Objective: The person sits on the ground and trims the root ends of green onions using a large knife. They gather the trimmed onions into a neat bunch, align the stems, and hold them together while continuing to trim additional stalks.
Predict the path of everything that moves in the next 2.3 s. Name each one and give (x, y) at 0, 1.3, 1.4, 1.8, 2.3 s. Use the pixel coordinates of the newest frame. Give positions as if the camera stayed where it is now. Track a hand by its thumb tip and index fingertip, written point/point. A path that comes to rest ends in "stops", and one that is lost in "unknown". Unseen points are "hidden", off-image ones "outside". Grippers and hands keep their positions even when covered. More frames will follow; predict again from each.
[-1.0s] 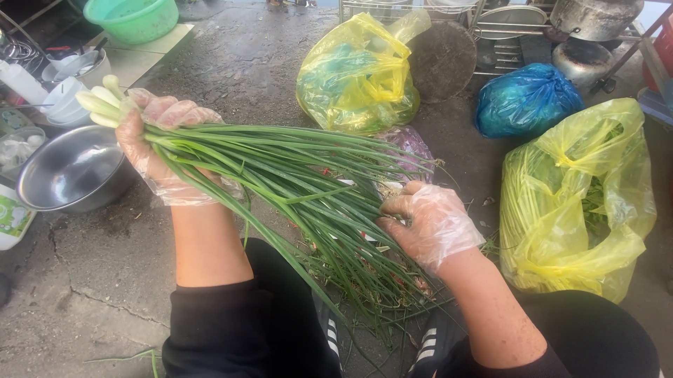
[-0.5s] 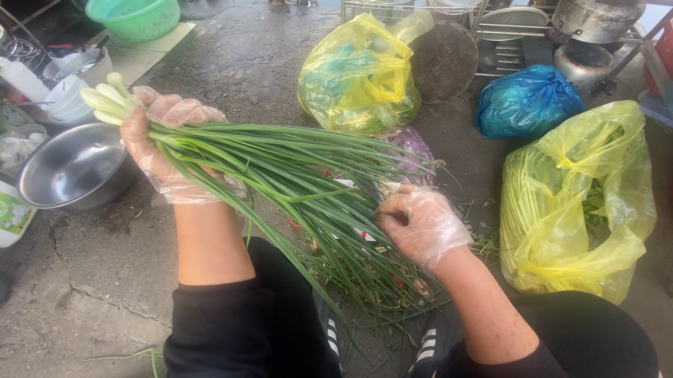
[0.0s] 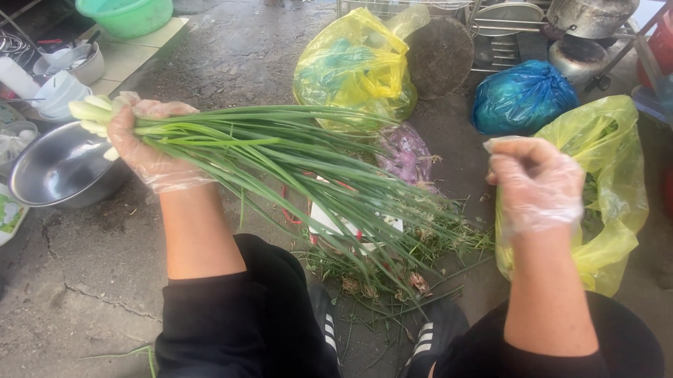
right hand: (490, 163)/(490, 146) (397, 196)/(394, 188) (408, 189)/(406, 180) (427, 206)/(410, 196) (408, 197)/(404, 200)

